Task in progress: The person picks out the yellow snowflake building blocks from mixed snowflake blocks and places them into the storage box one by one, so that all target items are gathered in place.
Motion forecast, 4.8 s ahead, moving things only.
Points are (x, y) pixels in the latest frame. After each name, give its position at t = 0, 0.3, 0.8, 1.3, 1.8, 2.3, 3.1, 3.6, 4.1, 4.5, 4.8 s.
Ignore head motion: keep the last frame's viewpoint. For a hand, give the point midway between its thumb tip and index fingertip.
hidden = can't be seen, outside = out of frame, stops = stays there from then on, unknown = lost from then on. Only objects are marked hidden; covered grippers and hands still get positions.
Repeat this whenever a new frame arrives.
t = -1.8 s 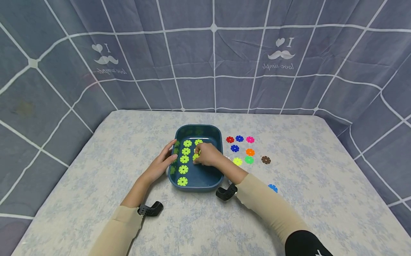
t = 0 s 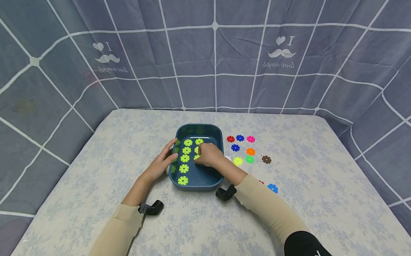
right hand: (195, 160) (195, 159) (194, 155) (205, 149) (218, 149) (229, 151) (238, 156) (236, 161) (237, 161) (238, 159) (239, 157)

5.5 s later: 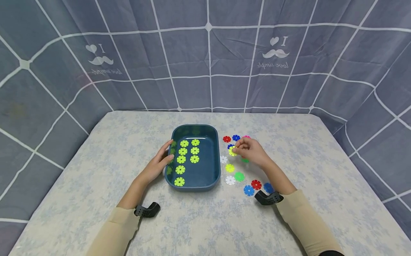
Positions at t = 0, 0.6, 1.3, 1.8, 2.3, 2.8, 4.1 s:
yellow snowflake block: (233, 151) (221, 145) (208, 145) (199, 150) (192, 156) (190, 162) (192, 167)
right hand: (232, 150) (220, 144) (207, 143) (198, 148) (190, 155) (187, 162) (189, 169)

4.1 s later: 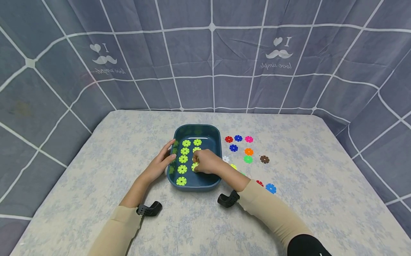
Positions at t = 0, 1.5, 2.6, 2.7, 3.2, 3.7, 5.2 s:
right hand: (192, 169) (193, 154) (221, 153) (223, 153) (228, 158) (230, 164) (229, 161)

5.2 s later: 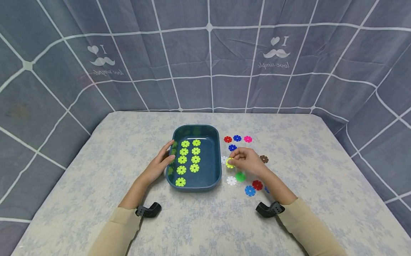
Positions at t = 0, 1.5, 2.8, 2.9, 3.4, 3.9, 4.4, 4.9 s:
yellow snowflake block: (230, 163) (205, 164) (191, 170) (191, 171) (192, 176) (193, 180) stops
right hand: (227, 161) (201, 162) (186, 168) (186, 170) (186, 176) (188, 181) (189, 181) (191, 179)

